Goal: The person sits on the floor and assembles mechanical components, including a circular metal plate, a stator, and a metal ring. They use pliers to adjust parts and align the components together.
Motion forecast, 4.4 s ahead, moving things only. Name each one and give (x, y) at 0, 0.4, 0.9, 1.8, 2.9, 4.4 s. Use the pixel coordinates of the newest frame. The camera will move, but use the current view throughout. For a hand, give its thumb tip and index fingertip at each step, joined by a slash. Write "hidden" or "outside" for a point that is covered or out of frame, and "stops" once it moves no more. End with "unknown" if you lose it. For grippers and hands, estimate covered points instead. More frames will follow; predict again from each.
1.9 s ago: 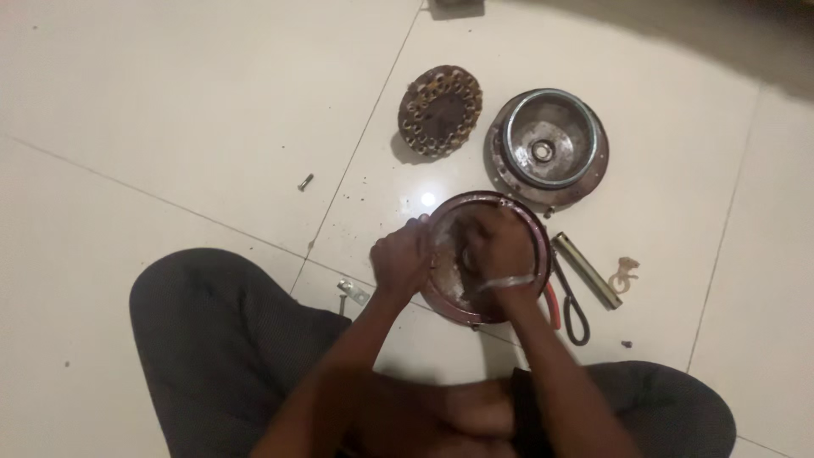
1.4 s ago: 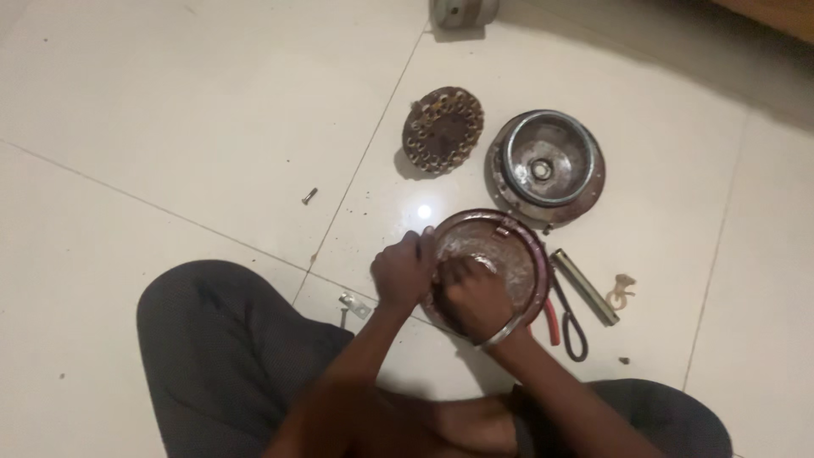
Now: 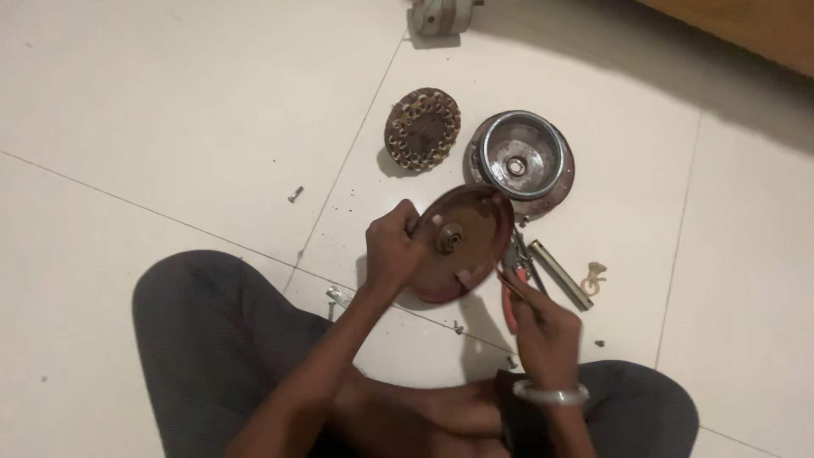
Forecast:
shallow maroon circular metal cover plate: (455, 244) (425, 207) (405, 196) (410, 239) (416, 237) (424, 254)
reddish-brown sandpaper piece: (507, 282) (466, 321) (465, 316) (427, 269) hidden (412, 297)
left hand: (438, 219)/(411, 230) (402, 229)/(399, 225) (361, 200)/(373, 183) (375, 211)/(360, 214) (382, 208)/(368, 212) (406, 211)/(396, 201)
right hand: (515, 298)/(511, 271) (478, 341)/(475, 316) (477, 337)/(477, 311) (417, 286)/(420, 267) (400, 300)/(393, 288) (423, 321)/(411, 291)

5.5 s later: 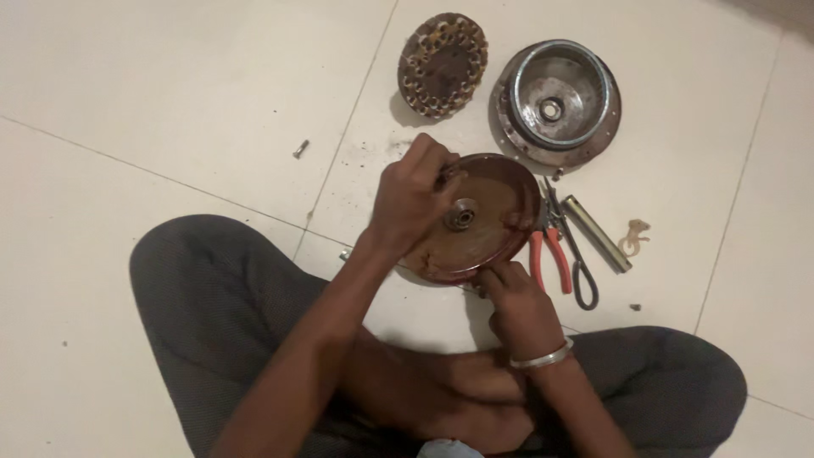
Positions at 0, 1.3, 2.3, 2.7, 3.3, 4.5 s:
reddish-brown sandpaper piece: hidden hidden (454, 269) (485, 247) (455, 263) (474, 248)
left hand: (461, 177)/(450, 164) (467, 179)/(455, 169) (465, 178)/(453, 173) (447, 175)/(431, 164) (438, 166)/(416, 173) (440, 166)/(416, 172)
right hand: (501, 307)/(478, 281) (479, 274)/(475, 257) (461, 272)/(454, 260) (506, 256)/(505, 228) (460, 261)/(475, 236) (483, 253)/(514, 220)

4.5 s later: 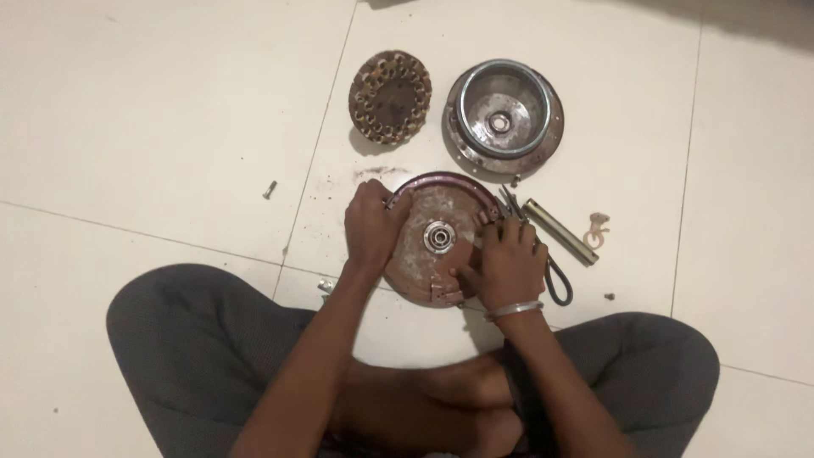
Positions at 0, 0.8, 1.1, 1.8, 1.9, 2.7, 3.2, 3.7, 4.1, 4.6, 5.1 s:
shallow maroon circular metal cover plate: (441, 238) (442, 236) (440, 241) (442, 243) (440, 245) (400, 211) (447, 261) (402, 209) (401, 197) (403, 198) (410, 195)
reddish-brown sandpaper piece: (454, 265) (443, 243) (440, 248) hidden hidden (485, 253) (489, 255) stops
black loop-handled pliers: (551, 263) (551, 263) (551, 263) (551, 263) (551, 263) (551, 263) (554, 236) (557, 216) (440, 234) (436, 232) (429, 240)
left hand: (409, 194)/(388, 202) (416, 203)/(392, 199) (418, 207)/(392, 206) (418, 207)/(394, 207) (417, 209)/(390, 205) (366, 181)/(348, 171) (357, 267)/(326, 251) (363, 196)/(356, 182) (367, 183)/(360, 150) (367, 183)/(368, 145) (364, 189)/(381, 140)
right hand: (462, 269)/(485, 233) (451, 237)/(447, 217) (448, 257)/(448, 225) (437, 265)/(441, 232) (436, 262)/(438, 236) (496, 242)/(503, 235) (551, 247)/(562, 241) (557, 243)/(557, 237) (446, 253)/(442, 229) (454, 263)/(443, 230) (448, 275)/(444, 247)

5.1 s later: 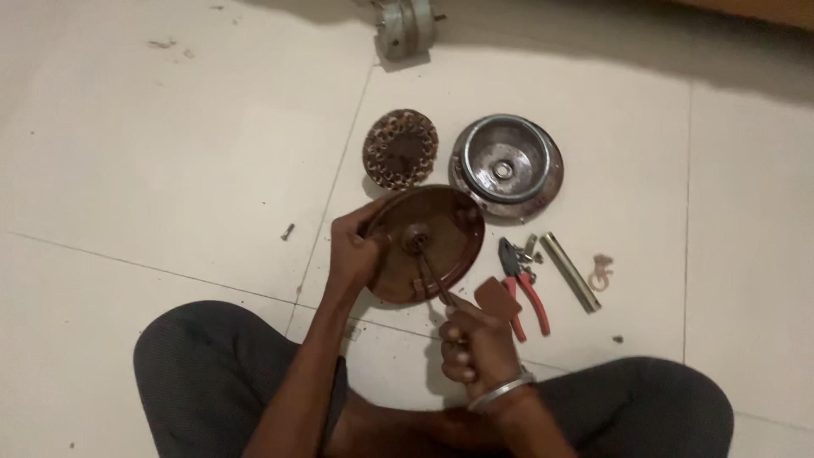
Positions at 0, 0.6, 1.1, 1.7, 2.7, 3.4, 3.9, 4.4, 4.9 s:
shallow maroon circular metal cover plate: (421, 244) (411, 254) (410, 252) (407, 255) (405, 257) (403, 256) (399, 258) (397, 251) (399, 252)
black loop-handled pliers: (439, 288) (433, 297) (540, 278) (527, 283) stops
left hand: (378, 239)/(394, 193) (372, 243)/(367, 214) (414, 262)/(416, 244) (405, 265)/(408, 243) (407, 262)/(399, 260) (394, 268)/(393, 255) (405, 255)/(394, 261) (399, 242)/(395, 254) (387, 263)/(399, 253)
right hand: (458, 321)/(454, 293) (441, 331)/(441, 301) (538, 303)/(543, 278) (455, 255)/(461, 256) (449, 273)/(456, 279) (448, 272)/(455, 276) stops

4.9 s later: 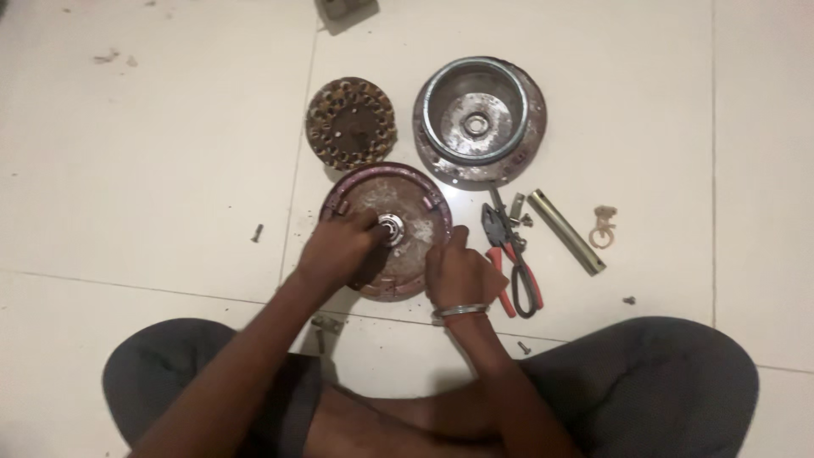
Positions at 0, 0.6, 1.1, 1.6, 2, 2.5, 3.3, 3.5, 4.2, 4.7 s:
shallow maroon circular metal cover plate: (385, 230) (385, 231) (364, 237) (368, 236) (374, 239) (382, 245) (386, 252) (393, 251) stops
left hand: (373, 245)/(384, 232) (388, 228)/(383, 238) (340, 240)/(319, 242) (354, 218)/(343, 224) (364, 219)/(356, 229) (378, 218)/(372, 221) (381, 219)/(376, 218) (387, 218)/(378, 221) stops
right hand: (436, 246)/(455, 243) (435, 243)/(453, 241) (421, 211)/(433, 193) (399, 247)/(399, 236) (412, 232)/(429, 236) (442, 245)/(427, 227) (445, 259)/(448, 232) (451, 254)/(448, 235) (443, 261)/(445, 246) (436, 245)/(443, 232)

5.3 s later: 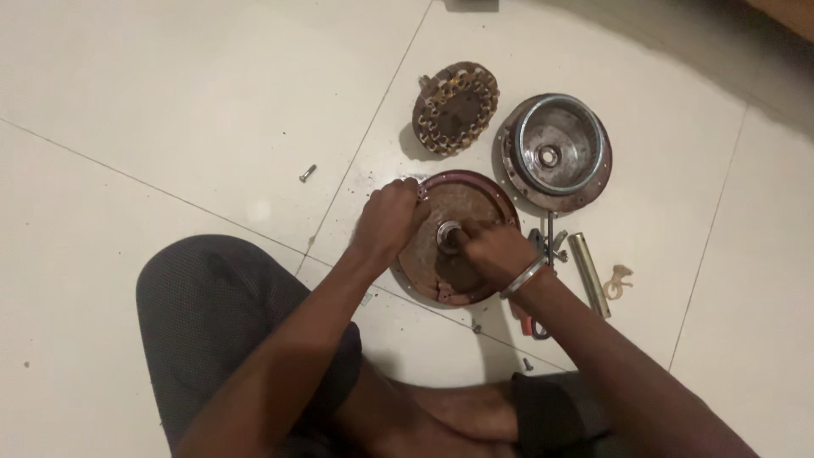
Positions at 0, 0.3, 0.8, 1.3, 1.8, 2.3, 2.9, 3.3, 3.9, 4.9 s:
round stator with copper windings: (455, 108) (455, 108) (454, 111) (448, 94) (421, 242) (428, 267) (406, 261) (415, 268) (419, 237) (417, 103)
black loop-handled pliers: (548, 260) (548, 260) (548, 260) (548, 260) (548, 260) (548, 260) (548, 260) (548, 260) (548, 260) (545, 281)
left hand: (427, 206)/(412, 201) (425, 202)/(409, 202) (442, 114)/(400, 93) (376, 66)/(412, 68) (420, 215)/(450, 230) (431, 234)/(463, 256) (424, 248)/(443, 250) (419, 238)/(455, 258) (400, 173)/(426, 193) (375, 93)/(376, 88)
right hand: (472, 259)/(458, 235) (453, 256)/(459, 245) (477, 317)/(476, 319) (469, 344)/(471, 342) (403, 318)/(426, 295) (384, 330)/(401, 305) (433, 348)/(442, 337) (375, 343)/(399, 303) (461, 331)/(468, 334) (520, 313)/(533, 303)

